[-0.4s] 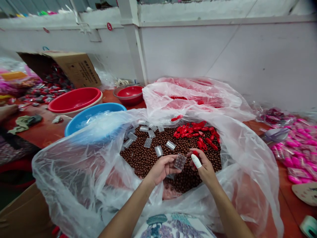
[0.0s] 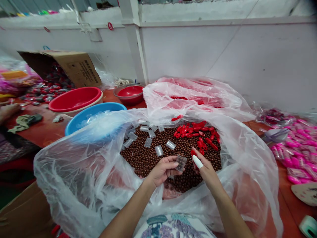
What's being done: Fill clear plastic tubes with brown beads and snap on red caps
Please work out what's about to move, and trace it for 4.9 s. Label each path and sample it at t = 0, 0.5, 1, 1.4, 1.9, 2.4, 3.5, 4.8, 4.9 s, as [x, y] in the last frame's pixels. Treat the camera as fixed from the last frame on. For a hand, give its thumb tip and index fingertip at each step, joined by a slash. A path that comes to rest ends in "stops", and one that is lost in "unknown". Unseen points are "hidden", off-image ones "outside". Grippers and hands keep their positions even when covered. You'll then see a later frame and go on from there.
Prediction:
clear plastic tube: [181, 164] [183, 167] [184, 169] [182, 168] [182, 168] [186, 172] [186, 175] [180, 171] [178, 174]
red plastic cap: [193, 153] [190, 157] [191, 158] [197, 155] [195, 158] [198, 164] [190, 167] [179, 159] [177, 164]
left hand: [179, 165]/[183, 159] [181, 168]/[186, 164] [181, 170]/[185, 165] [181, 169]/[184, 163] [180, 170]/[184, 164] [185, 173]/[188, 168] [186, 172]/[190, 168] [175, 159]/[183, 161] [172, 157]/[184, 163]
right hand: [194, 158]/[192, 148] [192, 161]/[188, 155] [192, 162]/[187, 155] [196, 157]/[193, 148] [193, 161]/[188, 153] [198, 156]/[191, 154] [189, 161]/[184, 159] [181, 176]/[183, 159] [181, 179]/[182, 161]

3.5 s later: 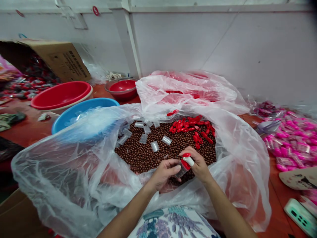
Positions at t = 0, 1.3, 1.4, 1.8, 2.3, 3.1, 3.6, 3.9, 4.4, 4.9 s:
clear plastic tube: [182, 170] [176, 166] [174, 169] [171, 174] [169, 180] [164, 185] stops
clear plastic tube: [155, 146] [155, 146] [155, 146] [155, 146] [155, 146] [156, 154] [173, 149] [174, 150] [173, 154] [174, 159]
red plastic cap: [186, 162] [175, 154] [173, 159] [172, 164] [170, 170] [164, 176] stops
red plastic cap: hidden hidden hidden hidden hidden [196, 135] [193, 144] [193, 144] [190, 148] [185, 151]
left hand: [181, 167]/[185, 162] [170, 155]/[178, 156] [167, 153]/[180, 158] [171, 157]/[178, 167] [167, 159]/[173, 159] [157, 155]/[157, 151] [175, 151]/[172, 148] [176, 152]/[173, 147] [175, 156]/[175, 150] [175, 161]/[175, 155]
right hand: [185, 156]/[180, 154] [177, 171]/[178, 154] [177, 174]/[177, 156] [176, 178]/[174, 159] [170, 188]/[169, 167] [199, 141]/[196, 134] [200, 148]/[194, 143] [196, 148]/[194, 145] [191, 152]/[188, 146] [186, 156]/[182, 147]

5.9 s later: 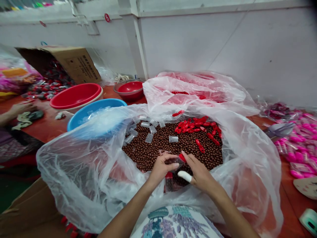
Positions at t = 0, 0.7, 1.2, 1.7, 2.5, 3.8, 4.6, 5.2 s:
clear plastic tube: [178, 163] [174, 170] [174, 172] [173, 174] [175, 171] [166, 183] stops
clear plastic tube: [173, 139] [173, 139] [173, 139] [173, 139] [173, 139] [165, 146] [183, 149] [184, 150]
red plastic cap: [182, 157] [181, 159] [175, 162] [176, 165] [177, 161] [160, 177] stops
red plastic cap: [200, 146] [200, 146] [200, 146] [200, 146] [200, 146] [197, 143] [206, 154] [210, 158]
left hand: [180, 166]/[179, 159] [175, 158]/[179, 158] [170, 155]/[180, 157] [172, 156]/[183, 159] [171, 152]/[180, 151] [168, 151]/[167, 146] [184, 147]/[181, 147] [185, 150]/[185, 150]
right hand: [184, 171]/[181, 152] [187, 164]/[187, 153] [185, 169]/[177, 164] [195, 175]/[177, 168] [176, 175]/[177, 157] [204, 153]/[196, 144] [203, 160]/[205, 155] [202, 160]/[202, 152]

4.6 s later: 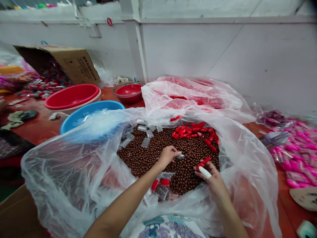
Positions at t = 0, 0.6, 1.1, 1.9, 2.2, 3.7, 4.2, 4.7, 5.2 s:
clear plastic tube: [180, 156] [181, 157] [178, 161] [180, 169] [180, 170] [170, 180] [170, 181] stops
red plastic cap: [204, 163] [207, 166] [194, 157] [178, 160] [178, 161] [172, 170] [172, 171] stops
left hand: [181, 153]/[178, 153] [182, 157]/[182, 157] [176, 167]/[177, 160] [179, 173]/[177, 166] [179, 175]/[177, 168] [171, 163]/[178, 171] [168, 160]/[181, 168] [169, 161]/[179, 173] [168, 161]/[181, 177]
right hand: [200, 168]/[202, 163] [199, 168]/[199, 159] [193, 165]/[192, 155] [178, 177]/[180, 154] [179, 177]/[179, 158] [172, 187]/[172, 166] [176, 176]/[171, 167] [170, 191]/[170, 167] [177, 177]/[168, 168]

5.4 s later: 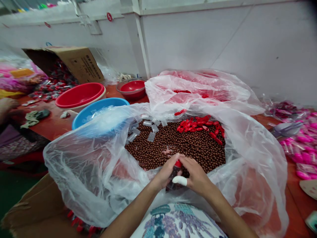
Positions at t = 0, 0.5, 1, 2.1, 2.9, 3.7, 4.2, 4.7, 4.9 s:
clear plastic tube: [175, 172] [174, 172] [173, 171] [173, 185] stops
clear plastic tube: [152, 137] [152, 137] [152, 137] hidden [172, 152] [185, 149] [185, 152] [186, 158] [186, 159]
red plastic cap: [177, 163] [177, 163] [176, 161] [171, 175] stops
red plastic cap: [216, 138] [216, 138] [216, 138] [216, 138] [207, 140] [209, 150] [199, 146] [191, 149] [192, 150]
left hand: [177, 154]/[186, 161] [178, 157]/[184, 154] [175, 154]/[183, 153] unknown
right hand: [178, 176]/[175, 158] [179, 176]/[176, 159] [178, 177]/[177, 157] [181, 176]/[177, 165] [215, 148]/[206, 141] [209, 153]/[214, 143] [199, 151]/[198, 141] [196, 153]/[192, 142] [197, 154]/[193, 143]

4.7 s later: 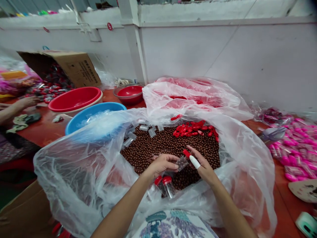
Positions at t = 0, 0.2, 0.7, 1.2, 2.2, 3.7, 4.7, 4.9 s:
clear plastic tube: [182, 163] [182, 163] [179, 164] [178, 163] [178, 164] [174, 170] [173, 173] [170, 171]
red plastic cap: [187, 153] [188, 154] [184, 156] [182, 157] [179, 156] [175, 160] [174, 164] [176, 162]
left hand: [179, 168]/[182, 161] [179, 169]/[182, 162] [178, 171]/[179, 161] [178, 170]/[179, 161] [178, 169]/[178, 162] [172, 156]/[178, 156] [172, 156]/[183, 164] [170, 153]/[180, 156]
right hand: [192, 157]/[188, 147] [193, 159]/[189, 148] [189, 161]/[185, 153] [189, 163]/[184, 154] [180, 173]/[182, 155] [182, 173]/[178, 155] [182, 166]/[177, 160] [191, 164]/[187, 162]

